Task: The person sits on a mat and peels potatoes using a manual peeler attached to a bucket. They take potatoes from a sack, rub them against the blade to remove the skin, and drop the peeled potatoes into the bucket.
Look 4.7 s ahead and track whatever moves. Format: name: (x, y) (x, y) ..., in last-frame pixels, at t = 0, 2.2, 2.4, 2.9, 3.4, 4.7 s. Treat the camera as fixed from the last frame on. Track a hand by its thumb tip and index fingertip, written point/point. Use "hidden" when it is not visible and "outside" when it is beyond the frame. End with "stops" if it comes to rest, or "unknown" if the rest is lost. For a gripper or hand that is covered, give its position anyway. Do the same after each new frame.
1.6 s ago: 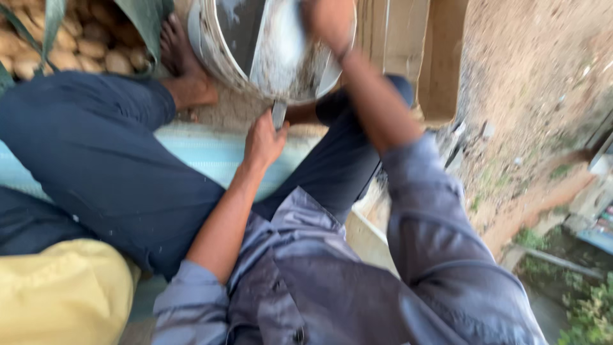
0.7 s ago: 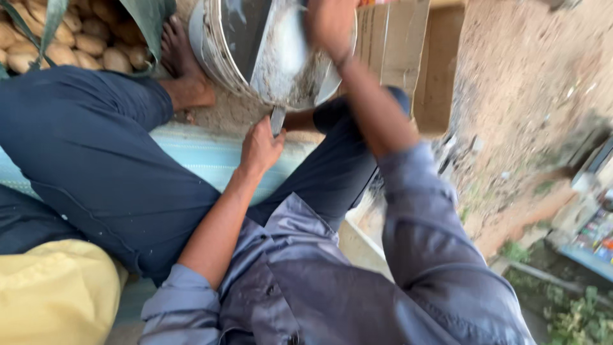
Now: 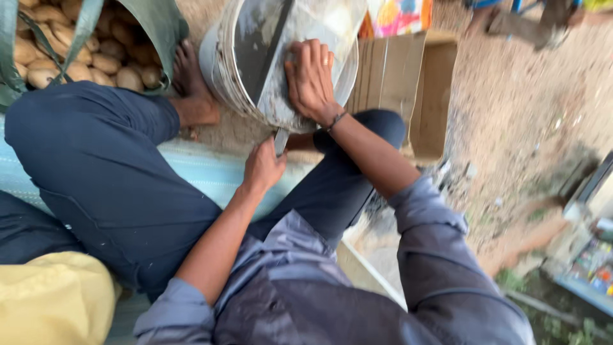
yellow-brown potato: (295, 59) (338, 41) (338, 41) (343, 50) (317, 81) hidden
metal slicer with handle: (306, 53) (312, 61) (318, 57) (324, 54) (304, 62) (295, 59)
left hand: (287, 144)/(279, 135) (291, 159)/(285, 150) (298, 156)/(290, 148) (295, 153)/(288, 141) (289, 151)/(283, 141) (283, 150)/(274, 135)

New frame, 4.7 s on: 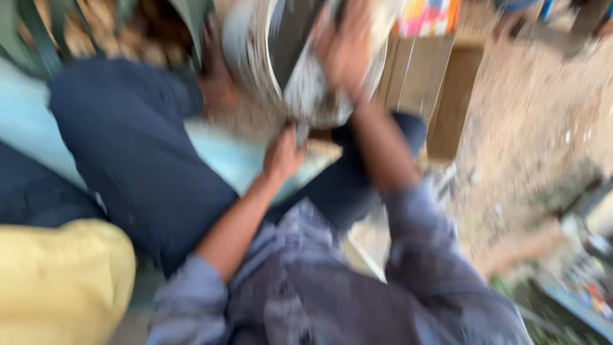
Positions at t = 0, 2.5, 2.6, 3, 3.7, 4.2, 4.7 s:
small oval potato: hidden hidden hidden hidden hidden (308, 119) (343, 93)
metal slicer with handle: (326, 58) (330, 67) (338, 60) (333, 71) (344, 69) stops
left hand: (304, 147)/(295, 131) (309, 141)/(303, 128) (309, 141)/(303, 126) (309, 143)/(303, 132) (284, 116)/(277, 117) (317, 136)/(311, 106) (303, 135)/(291, 124)

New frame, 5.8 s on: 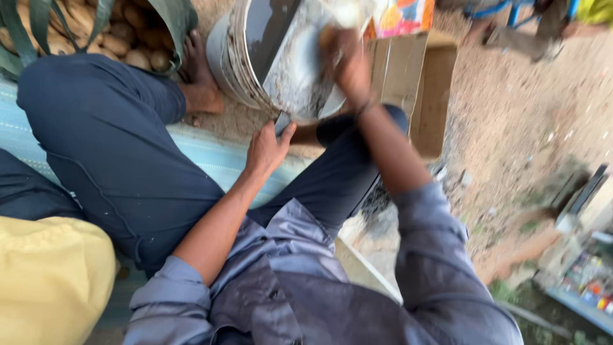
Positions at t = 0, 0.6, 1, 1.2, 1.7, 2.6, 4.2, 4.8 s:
small oval potato: (329, 40) (337, 23) (334, 28) (332, 31) (328, 36) (345, 22) hidden hidden
right hand: (332, 45)/(337, 28) (327, 33)/(330, 30) (330, 25)/(334, 19) (338, 27)/(340, 29) (333, 38)/(331, 27) (343, 22)/(344, 23) (327, 4)/(335, 15) (315, 7)/outside

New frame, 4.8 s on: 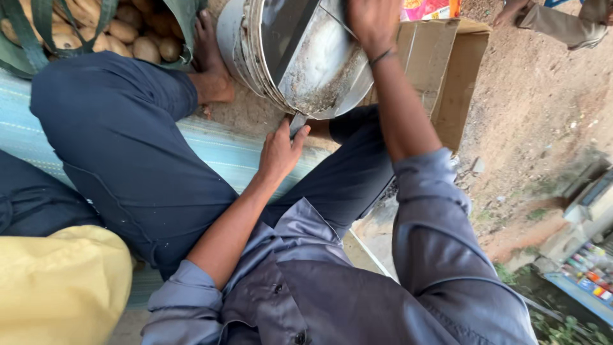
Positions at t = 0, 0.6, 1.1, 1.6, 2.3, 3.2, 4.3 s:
large knobbly potato: hidden hidden hidden hidden hidden (159, 31) (315, 167)
metal slicer with handle: (321, 56) (317, 68) (314, 60) (329, 57) (327, 71) stops
left hand: (305, 133)/(293, 132) (305, 133)/(293, 127) (304, 136)/(292, 132) (310, 130)/(300, 125) outside (110, 13)/(117, 20) (316, 182)/(325, 157)
right hand: (336, 7)/outside (320, 18)/outside (323, 20)/(345, 0) outside (442, 29)/(435, 28) (383, 15)/(381, 23) (316, 192)/(300, 152)

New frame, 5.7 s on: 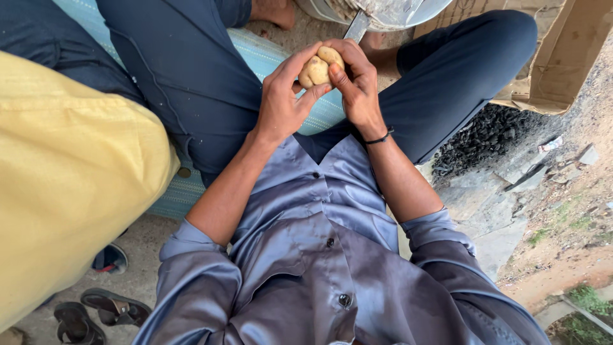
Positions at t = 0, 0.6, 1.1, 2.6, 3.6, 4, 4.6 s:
large knobbly potato: (321, 68) (314, 60) (322, 62) (329, 64) (396, 28) outside outside
metal slicer with handle: (374, 10) (374, 10) (374, 10) (374, 10) (374, 10) outside outside
left hand: (332, 85)/(318, 42) (321, 71)/(305, 45) (262, 41)/(301, 33) (300, 77)/(313, 40) (277, 35)/(309, 34) (348, 52)/(329, 29) (344, 63)/(337, 64)
right hand: (330, 66)/(323, 49) (321, 67)/(327, 40) (315, 80)/(327, 48) (320, 84)/(332, 44) (414, 54)/outside (400, 5)/outside outside

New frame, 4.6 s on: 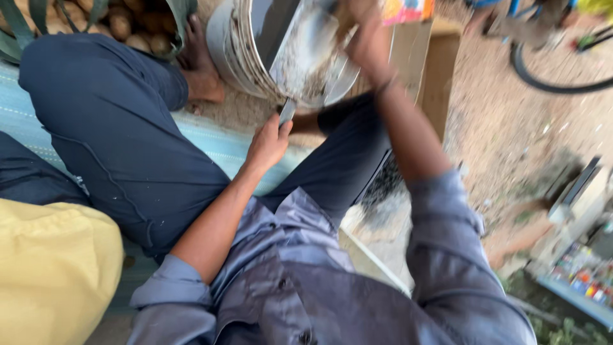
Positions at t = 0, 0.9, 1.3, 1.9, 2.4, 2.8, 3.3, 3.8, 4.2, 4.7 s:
large knobbly potato: (352, 13) (362, 18) (324, 55) (409, 14) (374, 34) (350, 47) (326, 62) hidden hidden hidden
right hand: (337, 38)/(332, 37) (346, 49)/(350, 31) (336, 56)/(348, 23) (391, 10)/(389, 9) unknown

